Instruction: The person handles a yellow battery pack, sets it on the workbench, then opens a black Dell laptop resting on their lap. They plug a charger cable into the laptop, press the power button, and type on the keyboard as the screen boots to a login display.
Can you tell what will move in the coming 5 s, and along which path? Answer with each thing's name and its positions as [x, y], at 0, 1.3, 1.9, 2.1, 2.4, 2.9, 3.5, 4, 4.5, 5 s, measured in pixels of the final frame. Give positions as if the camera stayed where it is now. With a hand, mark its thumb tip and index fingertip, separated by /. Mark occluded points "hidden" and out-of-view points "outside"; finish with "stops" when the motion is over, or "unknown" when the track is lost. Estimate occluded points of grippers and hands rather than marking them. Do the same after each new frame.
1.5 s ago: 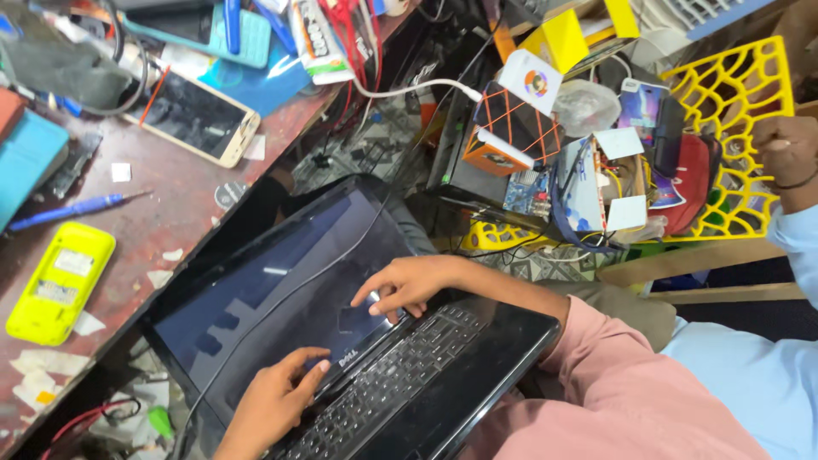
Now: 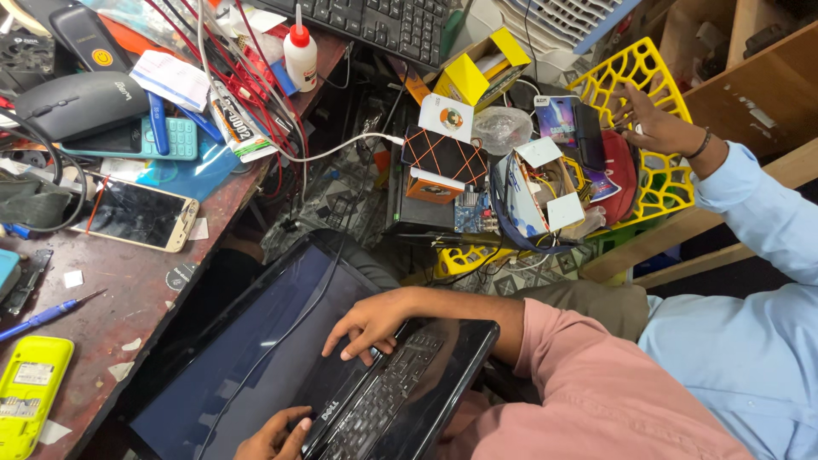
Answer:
black Dell laptop: [326, 377] [320, 388] [332, 406] [334, 406] [332, 403] [330, 403] [322, 392] [321, 390] [322, 372] [322, 357]
left hand: [307, 423]/[306, 414] [301, 429]/[303, 417] [306, 431]/[306, 421] [307, 430]/[310, 417] [303, 422]/[307, 413] [304, 430]/[306, 418] [297, 431]/[305, 428] [219, 433]/[241, 420] [217, 399]/[228, 379] [289, 389]/[293, 370]
right hand: [347, 356]/[326, 354] [346, 360]/[324, 357] [339, 333]/[323, 336] [345, 281]/[326, 245] [354, 261]/[328, 222] [335, 305]/[305, 271] [341, 350]/[295, 318] [373, 318]/[328, 305] [515, 61]/outside [490, 232]/[433, 148]

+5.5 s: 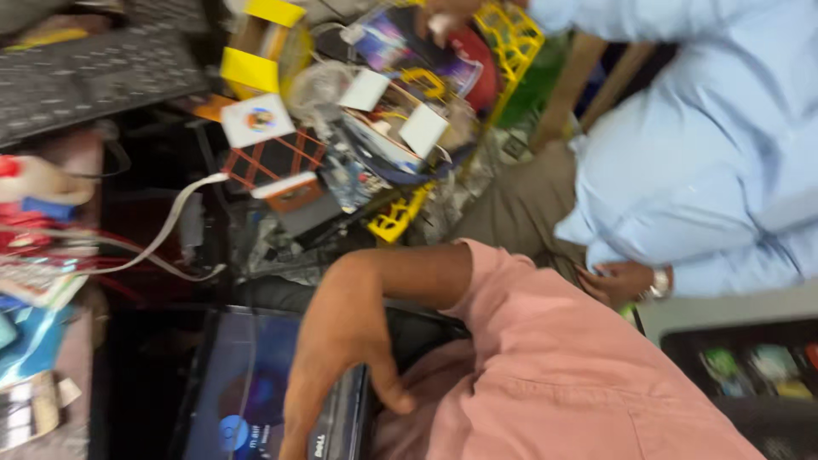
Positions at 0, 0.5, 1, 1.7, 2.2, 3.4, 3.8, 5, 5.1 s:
black Dell laptop: [300, 396] [310, 459] outside outside outside outside outside outside outside
black charger cable: [248, 390] [248, 390] [248, 390] [248, 390] [248, 390] [248, 390] [224, 417] [161, 374] [221, 418]
left hand: [356, 369]/[350, 344] outside outside outside outside outside outside [153, 459]/outside outside
right hand: [413, 404]/[286, 447] [443, 431]/outside [461, 384]/[371, 423] [460, 378]/[361, 430] [495, 395]/[418, 450] [476, 408]/outside [471, 406]/outside stops

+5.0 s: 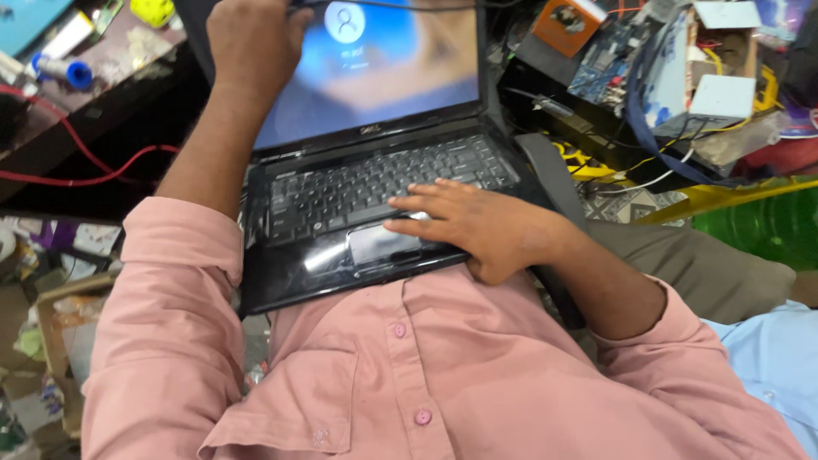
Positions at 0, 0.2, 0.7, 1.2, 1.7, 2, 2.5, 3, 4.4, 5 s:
black charger cable: [358, 4] [353, 62] [380, 82] [356, 120] [350, 111] stops
left hand: [312, 14]/outside [340, 97]/[324, 50] [331, 158]/[304, 126] [327, 158]/[300, 140] [325, 169]/[320, 142] [382, 238]/[375, 201] [389, 276]/[379, 202] [392, 273]/[379, 206] [384, 263]/[374, 204] [382, 274]/[374, 212]
right hand: [475, 263]/[387, 223] [477, 262]/[387, 222] [471, 260]/[391, 213] [475, 254]/[394, 215] [473, 256]/[392, 211] [474, 257]/[392, 207] [482, 255]/[403, 193] [476, 253]/[400, 197] [470, 246]/[394, 183] [472, 259]/[393, 199]

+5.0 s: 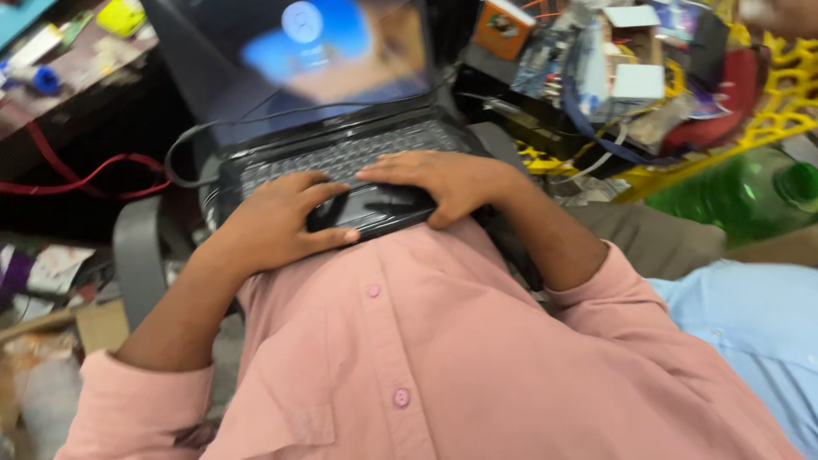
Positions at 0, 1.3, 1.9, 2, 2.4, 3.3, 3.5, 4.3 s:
black Dell laptop: [330, 121] [334, 139] stops
left hand: [353, 241]/[342, 188] [359, 240]/[346, 187] [358, 238]/[344, 186] [357, 239]/[343, 187] [348, 243]/[340, 190] [357, 242]/[345, 189] [360, 240]/[346, 188] [363, 238]/[335, 152]
right hand: [437, 226]/[359, 173] [442, 221]/[362, 177] [499, 120]/[510, 117] [497, 120]/[506, 114] [464, 128]/[476, 116] [393, 190]/[369, 163] [398, 189]/[373, 163] [399, 193]/[374, 175]

